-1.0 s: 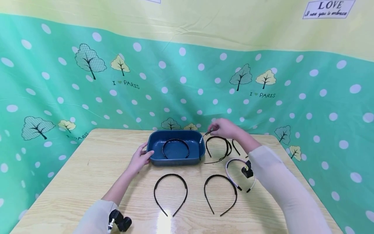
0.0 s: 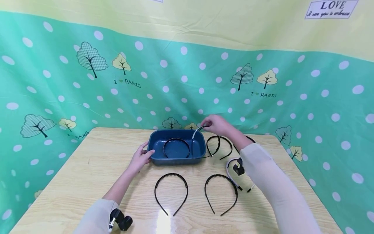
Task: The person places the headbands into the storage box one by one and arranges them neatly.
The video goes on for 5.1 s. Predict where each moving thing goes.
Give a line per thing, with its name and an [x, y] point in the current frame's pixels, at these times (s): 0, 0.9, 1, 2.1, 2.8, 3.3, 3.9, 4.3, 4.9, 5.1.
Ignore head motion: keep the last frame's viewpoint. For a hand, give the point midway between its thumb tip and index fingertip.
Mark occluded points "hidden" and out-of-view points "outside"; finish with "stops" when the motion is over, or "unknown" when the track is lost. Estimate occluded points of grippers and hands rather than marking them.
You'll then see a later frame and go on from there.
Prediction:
black headband with shiny studs: [203, 127] [197, 122] [196, 122] [190, 125] [183, 129] [180, 132] [176, 134] [174, 134] [174, 135] [172, 138]
right hand: [200, 129] [193, 124] [192, 124] [184, 128] [179, 132] [175, 134] [172, 136] stops

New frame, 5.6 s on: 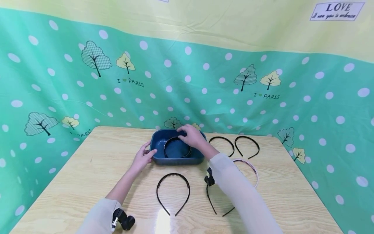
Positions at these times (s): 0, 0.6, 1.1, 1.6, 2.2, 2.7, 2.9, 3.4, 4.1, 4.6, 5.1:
right hand: [175, 135] [177, 135] [180, 133] [182, 133] [188, 132] [195, 132] [198, 132] [202, 132] [214, 134] [224, 138] [234, 144]

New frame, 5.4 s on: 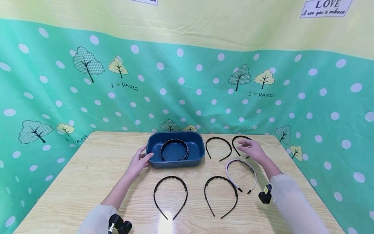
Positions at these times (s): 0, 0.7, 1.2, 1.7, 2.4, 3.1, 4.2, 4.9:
pale pink toothed headband: [239, 160] [239, 160] [239, 160] [239, 160] [239, 160] [239, 160] [242, 154] [241, 149]
right hand: [237, 145] [241, 153] [242, 156] [241, 159] [241, 162] [241, 163] [245, 157] [246, 152]

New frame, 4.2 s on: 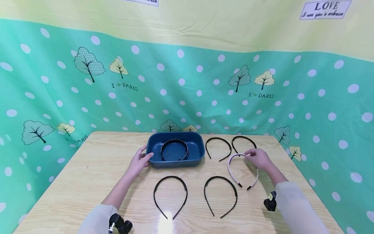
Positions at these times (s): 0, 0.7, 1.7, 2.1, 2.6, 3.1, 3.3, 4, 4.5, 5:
pale pink toothed headband: [241, 155] [241, 149] [237, 143] [234, 139] [230, 137] [227, 134] [225, 133] [220, 131] [216, 129] [211, 128]
right hand: [244, 157] [245, 152] [241, 146] [240, 143] [235, 140] [232, 138] [230, 136] [225, 134] [221, 132] [216, 131]

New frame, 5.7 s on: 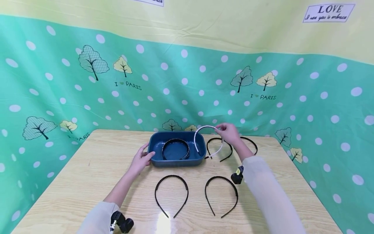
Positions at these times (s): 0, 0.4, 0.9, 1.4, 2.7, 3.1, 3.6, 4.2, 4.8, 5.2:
pale pink toothed headband: [209, 126] [206, 125] [201, 125] [196, 125] [182, 128] [177, 130] [176, 132] [176, 133] [176, 136] [176, 136]
right hand: [214, 130] [212, 129] [207, 129] [201, 129] [188, 132] [182, 134] [182, 135] [182, 137] stops

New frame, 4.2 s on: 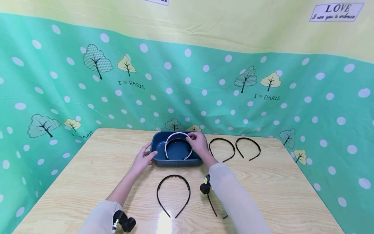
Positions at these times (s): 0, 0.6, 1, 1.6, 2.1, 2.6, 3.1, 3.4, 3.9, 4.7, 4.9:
right hand: [185, 137] [184, 139] [184, 139] [184, 140] [184, 141] [185, 141] [184, 140] [186, 139] [187, 134] [202, 127] [208, 127]

